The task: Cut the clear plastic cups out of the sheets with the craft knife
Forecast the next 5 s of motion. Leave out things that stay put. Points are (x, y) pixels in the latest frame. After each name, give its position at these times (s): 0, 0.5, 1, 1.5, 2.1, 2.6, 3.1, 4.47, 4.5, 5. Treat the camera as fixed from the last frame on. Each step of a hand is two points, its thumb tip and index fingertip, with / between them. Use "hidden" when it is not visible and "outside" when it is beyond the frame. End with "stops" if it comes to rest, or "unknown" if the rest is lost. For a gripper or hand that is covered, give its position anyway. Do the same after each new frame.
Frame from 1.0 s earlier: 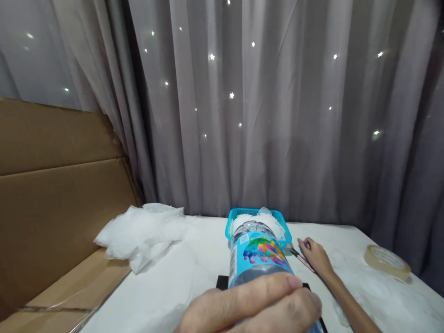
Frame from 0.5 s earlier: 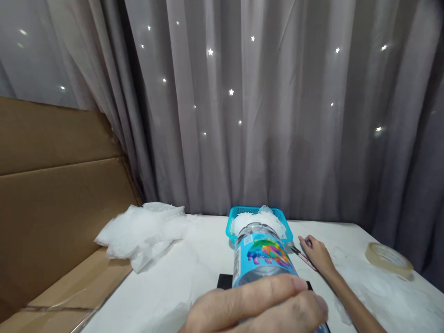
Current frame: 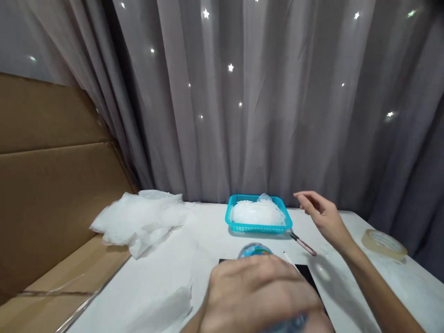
small plastic water bottle: hidden (256, 246) (256, 246) (261, 253) (250, 247) (251, 249) (246, 257) (281, 237) (286, 233) hidden
blue bottle cap: (298, 229) (272, 230) (267, 232) (276, 239) (266, 235) (266, 233) (261, 227) (300, 207) (306, 204) hidden
right hand: (301, 198)/(297, 200) (273, 249)/(267, 225) (264, 244)/(269, 234) (261, 239)/(276, 246) (265, 245)/(258, 234) (261, 237)/(262, 236) (260, 229)/(251, 223) (290, 202)/(288, 208) (297, 198)/(296, 204) unknown

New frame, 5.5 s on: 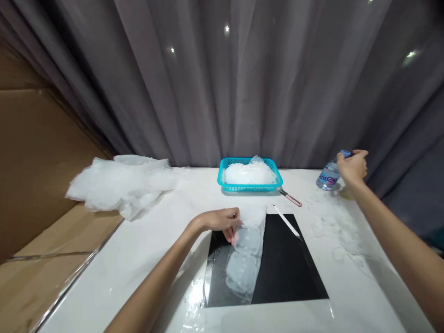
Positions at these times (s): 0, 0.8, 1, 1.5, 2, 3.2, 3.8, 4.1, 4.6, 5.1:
clear molded plastic sheet: (246, 254) (251, 241) (262, 245) (282, 268) (277, 264) (268, 260) (257, 261) (260, 259) (260, 263) (256, 264)
left hand: (251, 221)/(237, 222) (255, 286)/(267, 258) (260, 270)/(281, 264) (271, 254)/(269, 226) (268, 249)/(269, 233) (253, 217)/(249, 210) (241, 261)/(251, 229) (246, 246)/(243, 219) (243, 265)/(247, 238) (243, 250)/(233, 235)

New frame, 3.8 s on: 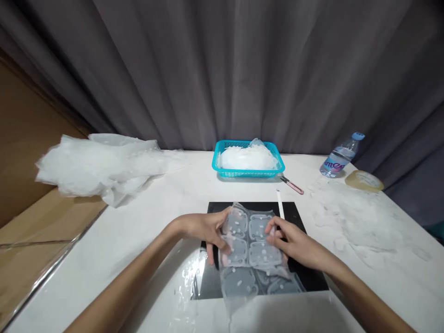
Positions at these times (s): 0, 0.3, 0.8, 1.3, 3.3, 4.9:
left hand: (234, 258)/(246, 220) (240, 239)/(238, 209) (237, 260)/(242, 229) (236, 244)/(226, 226) unknown
right hand: (266, 235)/(269, 234) (268, 225)/(268, 209) (277, 243)/(282, 250) (278, 285)/(277, 261) (267, 222)/(269, 219) (273, 210)/(273, 210)

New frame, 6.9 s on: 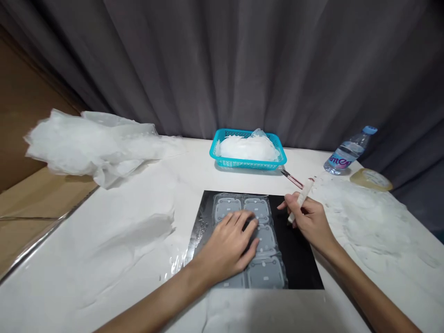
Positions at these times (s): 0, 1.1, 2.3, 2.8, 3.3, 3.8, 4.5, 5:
white craft knife: (301, 199) (305, 241) (318, 257) (306, 264) (338, 171) (326, 218) hidden hidden
clear plastic cup piece: hidden (260, 212) (260, 212) (260, 212) (287, 154) (253, 211) (261, 218) (260, 216)
left hand: (257, 241)/(259, 228) (264, 234)/(258, 206) (264, 237)/(259, 207) (264, 236)/(258, 204) (264, 237)/(251, 193) (258, 233)/(259, 217) (255, 221)/(266, 235) (250, 216)/(264, 228)
right hand: (286, 199)/(281, 210) (269, 231)/(269, 231) (269, 230)/(269, 233) (266, 235)/(256, 226) (306, 152)/(299, 154) (271, 199)/(263, 204) (278, 198)/(268, 202) (279, 199)/(268, 202)

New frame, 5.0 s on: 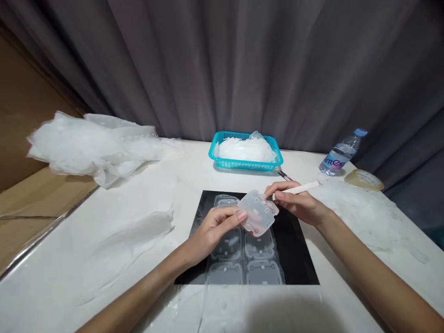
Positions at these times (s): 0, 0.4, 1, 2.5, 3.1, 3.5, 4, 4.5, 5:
white craft knife: (296, 190) (276, 154) (258, 223) (282, 205) (257, 232) (257, 238) (255, 247) (303, 160) (266, 190)
clear plastic cup piece: (257, 213) (256, 136) hidden hidden hidden hidden hidden hidden hidden
clear plastic cup piece: hidden (224, 215) (224, 215) (224, 215) (224, 215) (224, 215) (224, 215) (256, 158) (221, 210)
left hand: (248, 212)/(261, 223) (227, 229)/(230, 212) (232, 236)/(227, 202) (235, 239)/(229, 207) (234, 237)/(227, 202) (232, 238)/(230, 204) (232, 239)/(228, 202) (229, 237)/(225, 199) (225, 217)/(229, 208)
right hand: (275, 195)/(264, 199) (261, 142)/(257, 144) (231, 225)/(233, 225) (249, 204)/(252, 205) (232, 233)/(232, 231) (234, 233)/(234, 235) (231, 233)/(226, 229) (271, 154)/(271, 160) (241, 198)/(238, 205)

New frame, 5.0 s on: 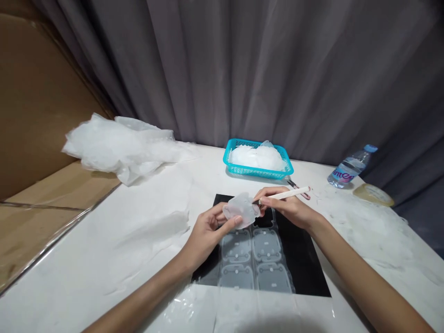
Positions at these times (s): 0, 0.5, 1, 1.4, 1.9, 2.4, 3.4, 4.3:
left hand: (243, 218)/(245, 210) (240, 218)/(249, 214) (236, 212)/(251, 214) (235, 210)/(251, 211) (239, 211)/(249, 213) (244, 218)/(248, 217) (243, 216)/(246, 216) (240, 213)/(237, 215)
right hand: (260, 201)/(255, 207) (263, 203)/(256, 207) (265, 203)/(257, 206) (263, 203)/(257, 206) (261, 208)/(254, 210) (257, 213)/(251, 211) stops

